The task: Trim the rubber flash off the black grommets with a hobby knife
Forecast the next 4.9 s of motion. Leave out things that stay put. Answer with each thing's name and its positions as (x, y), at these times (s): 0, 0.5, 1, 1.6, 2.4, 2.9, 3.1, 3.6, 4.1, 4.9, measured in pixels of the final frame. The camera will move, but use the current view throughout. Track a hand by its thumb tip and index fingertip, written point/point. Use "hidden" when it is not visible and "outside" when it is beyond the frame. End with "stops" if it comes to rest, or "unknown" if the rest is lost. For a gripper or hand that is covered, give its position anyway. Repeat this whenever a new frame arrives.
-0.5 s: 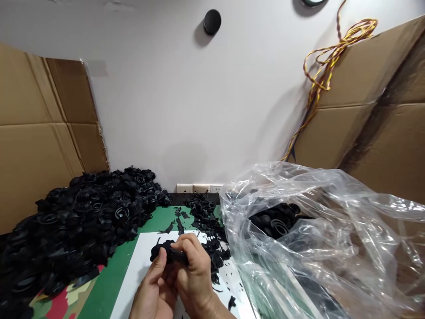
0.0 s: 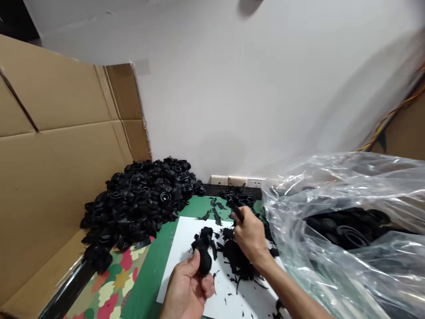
black ribbed rubber grommet: (203, 256) (208, 252) (220, 270) (218, 265) (212, 256) (215, 263) (216, 259) (219, 252) (219, 254) (211, 256)
black-handled hobby knife: (238, 215) (240, 264) (234, 255) (233, 260) (223, 231) (242, 227) (251, 234) (246, 243) (244, 247) (263, 241)
left hand: (199, 246)/(203, 258) (206, 245)/(210, 253) (223, 259)/(218, 274) (225, 276)/(226, 283) (217, 263)/(227, 267) (217, 272)/(220, 272) (219, 267)/(223, 264) (221, 256)/(216, 244) (227, 263)/(217, 244) (216, 258)/(212, 246)
right hand: (233, 218)/(235, 222) (233, 253)/(226, 249) (247, 247)/(242, 254) (228, 263)/(226, 271) (219, 236)/(219, 244) (241, 228)/(242, 234) (242, 234)/(239, 233) (225, 246)/(233, 262) (225, 247)/(228, 259) (249, 236)/(258, 250)

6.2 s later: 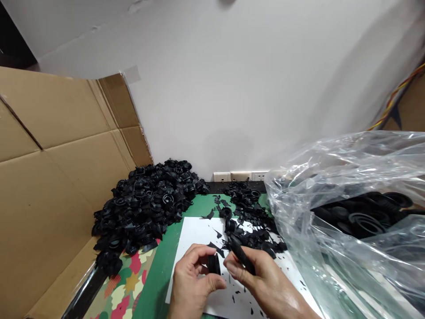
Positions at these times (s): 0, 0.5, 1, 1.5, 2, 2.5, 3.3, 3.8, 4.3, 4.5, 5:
black ribbed rubber grommet: (213, 265) (216, 269) (218, 265) (218, 266) (219, 267) (216, 263) (211, 264) (210, 268) (215, 272) stops
black-handled hobby knife: (242, 256) (240, 260) (241, 258) (240, 260) (243, 256) (244, 255) (253, 246) (270, 251) (273, 260) (268, 260) (266, 262)
left hand: (228, 281)/(217, 253) (223, 281)/(216, 256) (221, 272)/(213, 253) (220, 270)/(217, 251) (224, 275)/(225, 257) (221, 269)/(217, 255) (219, 267)/(214, 264) (217, 273)/(215, 269) (222, 275)/(220, 270) (224, 275)/(222, 271) (224, 276)/(224, 273)
right hand: (225, 262)/(233, 273) (221, 263)/(232, 278) (221, 261)/(231, 275) (220, 261)/(229, 274) (223, 254)/(232, 272) (224, 251)/(233, 272) (236, 243)/(235, 252) (252, 251)/(253, 264) (243, 264)/(237, 260) (240, 264)/(236, 262) (236, 268)/(233, 271)

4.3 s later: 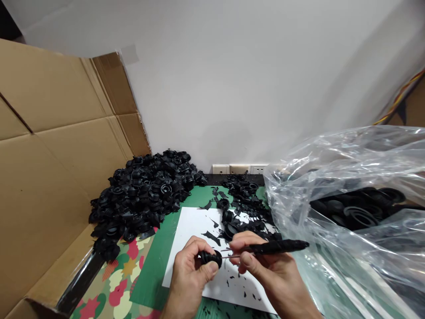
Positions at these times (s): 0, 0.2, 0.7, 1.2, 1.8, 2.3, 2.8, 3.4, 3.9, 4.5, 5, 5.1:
black ribbed rubber grommet: (211, 259) (213, 259) (214, 259) (214, 258) (215, 261) (215, 262) (219, 261) (221, 262) (218, 269) (213, 264) (211, 250) (213, 250)
black-handled hobby knife: (269, 248) (264, 248) (261, 250) (280, 250) (265, 254) (253, 289) (267, 255) (267, 257) (252, 298) (276, 240) (242, 255) (244, 251)
left hand: (218, 262)/(216, 257) (219, 261)/(218, 258) (220, 262)/(219, 260) (220, 264)/(219, 254) (220, 264)/(220, 257) (223, 264)/(222, 259) (226, 274)/(218, 256) (225, 269)/(221, 260) (229, 277)/(222, 272) (219, 272)/(211, 256) (202, 234)/(214, 252) (203, 234)/(214, 254)
right hand: (239, 251)/(233, 247) (236, 251)/(232, 249) (232, 255)/(229, 258) (245, 247)/(243, 247) (234, 257)/(232, 257) (236, 266)/(229, 271) (236, 258)/(232, 256) (236, 259)/(232, 259) (245, 272)/(230, 269) (248, 241)/(245, 242) (223, 256)/(220, 255) (222, 253)/(221, 263)

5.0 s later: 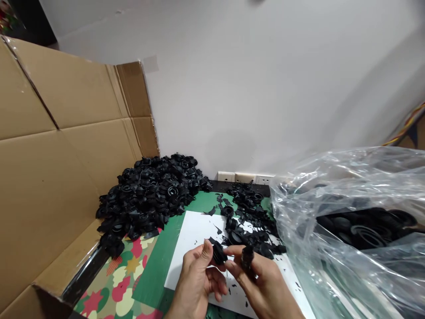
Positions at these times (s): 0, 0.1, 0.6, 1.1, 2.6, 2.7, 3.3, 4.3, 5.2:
black-handled hobby knife: (248, 261) (251, 257) (257, 252) (252, 249) (254, 250) (253, 251) (252, 253) (248, 253) (247, 253)
left hand: (210, 236)/(220, 256) (210, 237)/(220, 257) (230, 271)/(225, 239) (230, 262)/(222, 241) (225, 263)/(218, 243) (226, 262)/(217, 243) (226, 271)/(225, 244) (222, 263)/(217, 245) (220, 262)/(214, 251)
right hand: (229, 260)/(225, 259) (228, 256)/(226, 267) (232, 250)/(233, 264) (231, 247)/(234, 267) (233, 248)/(226, 256) (232, 250)/(225, 257) (230, 252)/(230, 268) (228, 253)/(228, 267) (226, 255)/(226, 267)

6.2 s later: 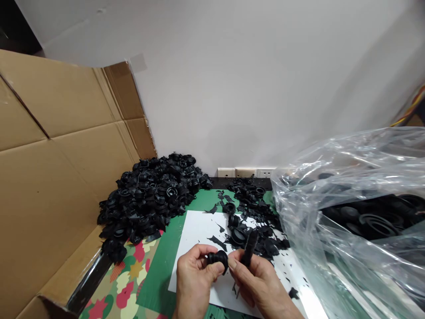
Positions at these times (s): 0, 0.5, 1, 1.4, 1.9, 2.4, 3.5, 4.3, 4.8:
black ribbed rubber grommet: (218, 261) (218, 260) (221, 254) (224, 253) (226, 257) (228, 257) (226, 258) (228, 259) (223, 260)
black-handled hobby knife: (249, 253) (249, 250) (251, 261) (260, 253) (256, 251) (256, 248) (256, 249) (255, 248) (252, 250)
left hand: (222, 265)/(218, 253) (224, 265)/(218, 254) (222, 244)/(221, 250) (225, 265)/(221, 241) (227, 257)/(224, 250) (233, 269)/(226, 246) (229, 259)/(222, 247) (235, 272)/(230, 249) (229, 261)/(224, 257)
right hand: (228, 254)/(227, 267) (228, 253)/(227, 265) (227, 261)/(224, 267) (233, 254)/(230, 259) (235, 249)/(236, 262) (237, 247)/(241, 264) (236, 248)/(245, 269) (236, 248)/(246, 271) (231, 250)/(243, 271)

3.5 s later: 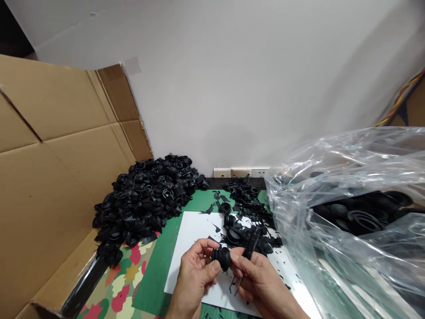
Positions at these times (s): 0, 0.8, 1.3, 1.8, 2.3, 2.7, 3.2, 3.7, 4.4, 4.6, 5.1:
black ribbed rubber grommet: (221, 258) (223, 259) (218, 261) (212, 262) (214, 263) (216, 264) (217, 265) (215, 265) (208, 268) (208, 270) (211, 268)
black-handled hobby knife: (250, 248) (248, 248) (246, 250) (271, 250) (273, 258) (269, 257) (266, 257) (291, 253) (272, 259) (270, 263) (266, 271)
left hand: (223, 259)/(217, 247) (230, 272)/(225, 249) (223, 261)/(220, 257) (219, 260)/(218, 263) (219, 261)/(223, 265) (220, 263)/(225, 266) (219, 263)/(226, 266) (217, 266)/(221, 261) (213, 269)/(214, 265) (213, 267)/(215, 268) (217, 265)/(218, 266)
right hand: (230, 248)/(239, 269) (230, 248)/(240, 270) (226, 250)/(237, 270) (246, 245)/(233, 240) (241, 255)/(236, 254) (240, 257)/(235, 259) (236, 257)/(233, 262) (254, 243)/(250, 243) (242, 260)/(234, 258) (239, 264)/(232, 264) (234, 268)/(229, 268)

